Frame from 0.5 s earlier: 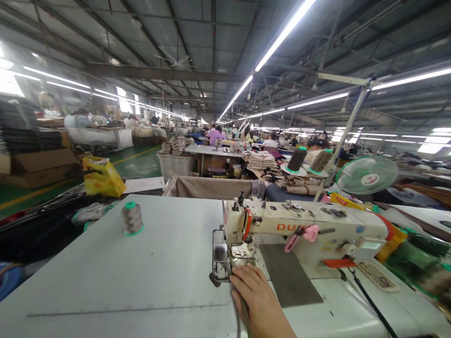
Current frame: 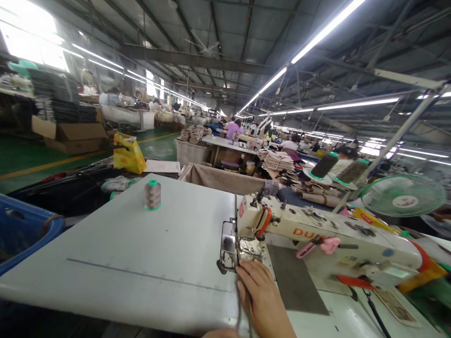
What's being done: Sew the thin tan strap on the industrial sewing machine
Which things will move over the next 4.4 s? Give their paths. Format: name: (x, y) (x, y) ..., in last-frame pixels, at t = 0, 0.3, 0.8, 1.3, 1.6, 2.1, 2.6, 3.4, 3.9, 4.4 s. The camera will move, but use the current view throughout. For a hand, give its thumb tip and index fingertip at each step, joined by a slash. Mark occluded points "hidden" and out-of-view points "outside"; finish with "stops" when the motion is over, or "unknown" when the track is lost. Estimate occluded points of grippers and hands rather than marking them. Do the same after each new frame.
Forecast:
thin tan strap: (249, 308) (247, 317) (249, 333) (250, 334) (249, 334) (249, 333) (247, 326) (248, 328) (251, 336) (250, 329)

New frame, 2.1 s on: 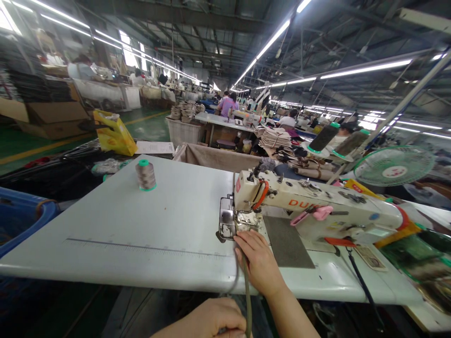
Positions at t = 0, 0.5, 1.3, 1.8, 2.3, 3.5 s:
thin tan strap: (247, 286) (245, 282) (246, 283) (249, 289) (248, 283) (244, 272)
left hand: outside (244, 326)/(249, 322) outside outside/(253, 329) (251, 308)/(252, 317) (255, 326)/(249, 332)
right hand: (238, 248)/(233, 239) (238, 248)/(232, 239) (238, 248)/(233, 239) (239, 248)/(233, 239) (242, 248)/(234, 241) (259, 295)/(253, 304)

